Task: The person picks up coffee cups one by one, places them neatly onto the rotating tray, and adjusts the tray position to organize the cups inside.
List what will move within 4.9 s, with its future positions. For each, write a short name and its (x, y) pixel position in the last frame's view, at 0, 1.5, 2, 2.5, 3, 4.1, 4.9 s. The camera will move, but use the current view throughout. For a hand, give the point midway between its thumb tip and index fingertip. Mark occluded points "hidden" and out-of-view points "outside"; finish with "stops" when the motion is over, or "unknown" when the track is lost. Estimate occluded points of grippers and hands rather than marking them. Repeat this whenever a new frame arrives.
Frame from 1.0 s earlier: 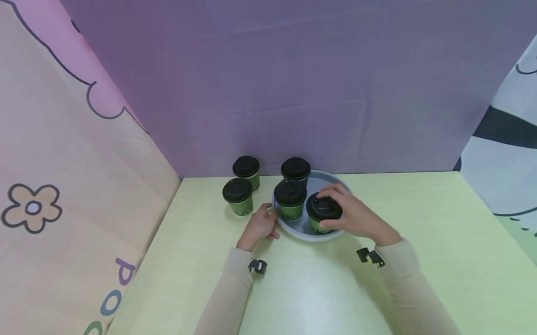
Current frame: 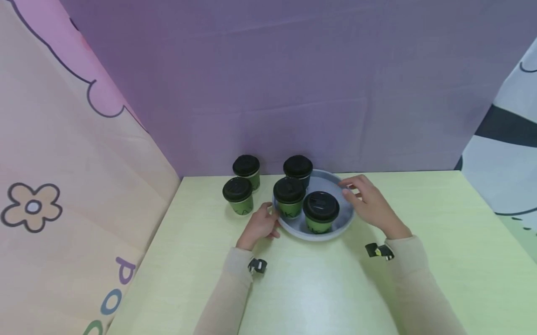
black lidded coffee cup: (298, 171) (300, 171) (303, 171) (307, 171) (308, 171) (312, 172) (319, 173)
green coffee cup with black lid: (289, 197) (288, 194) (287, 192) (286, 188) (286, 187) (288, 183) (291, 176)
green coffee cup with black lid: (321, 212) (316, 212) (313, 212) (307, 211) (305, 211) (301, 210) (294, 206)
green coffee cup with black lid: (238, 195) (238, 195) (240, 195) (241, 196) (241, 196) (246, 197) (250, 200)
left hand: (276, 206) (257, 187) (242, 184) (243, 186) (243, 186) (247, 185) (254, 188)
right hand: (342, 187) (352, 201) (352, 207) (351, 214) (350, 212) (352, 204) (349, 214)

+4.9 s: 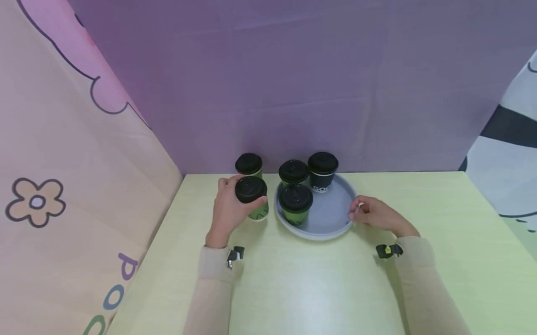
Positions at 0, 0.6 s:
right hand: (352, 213) (356, 194)

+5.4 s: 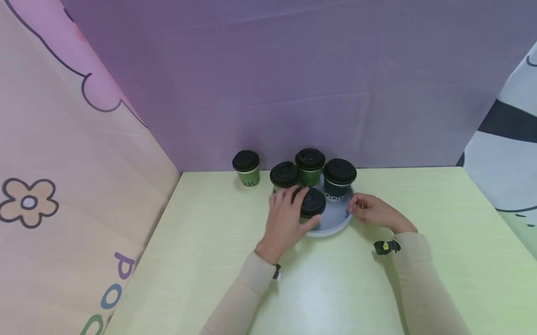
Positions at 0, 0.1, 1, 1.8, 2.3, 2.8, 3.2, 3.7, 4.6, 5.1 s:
black lidded coffee cup: (339, 180) (339, 180) (339, 180) (340, 184) (342, 189) (341, 190) (341, 190) (341, 190) (341, 193) (340, 195)
green coffee cup with black lid: (310, 167) (310, 167) (311, 166) (314, 167) (321, 168) (322, 168) (322, 169) (322, 169) (325, 169) (328, 169)
green coffee cup with black lid: (284, 178) (284, 178) (284, 177) (285, 173) (290, 170) (291, 169) (290, 168) (291, 169) (294, 169) (297, 168)
green coffee cup with black lid: (310, 207) (310, 207) (304, 206) (296, 203) (291, 198) (290, 198) (289, 197) stops
left hand: (315, 203) (314, 202) (309, 201) (301, 199) (295, 197) (285, 190) (265, 183) (249, 175) (253, 157) (251, 157)
right hand: (351, 210) (351, 211) (356, 196) (355, 206) (352, 217) (355, 218) (359, 202) (354, 195) (352, 194) (354, 200)

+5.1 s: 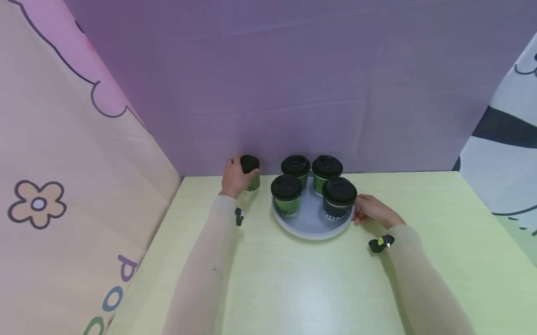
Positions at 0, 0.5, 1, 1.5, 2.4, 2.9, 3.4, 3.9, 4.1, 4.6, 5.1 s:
green coffee cup with black lid: (287, 195) (287, 193) (287, 191) (285, 190) (284, 188) (280, 187) (280, 181) stops
green coffee cup with black lid: (249, 172) (249, 173) (245, 176) (242, 183) (244, 190) (245, 190) (258, 196) (275, 200) (281, 201) (290, 203) (298, 207)
left hand: (251, 161) (251, 163) (247, 167) (240, 175) (242, 185) (246, 184) (259, 189) (278, 194) (285, 196) (296, 199) (302, 204)

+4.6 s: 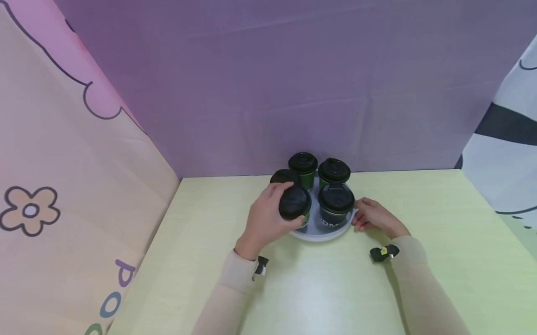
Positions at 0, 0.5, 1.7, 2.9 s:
green coffee cup with black lid: (294, 206) (302, 209) stops
left hand: (299, 201) (305, 205) (309, 205) (311, 204)

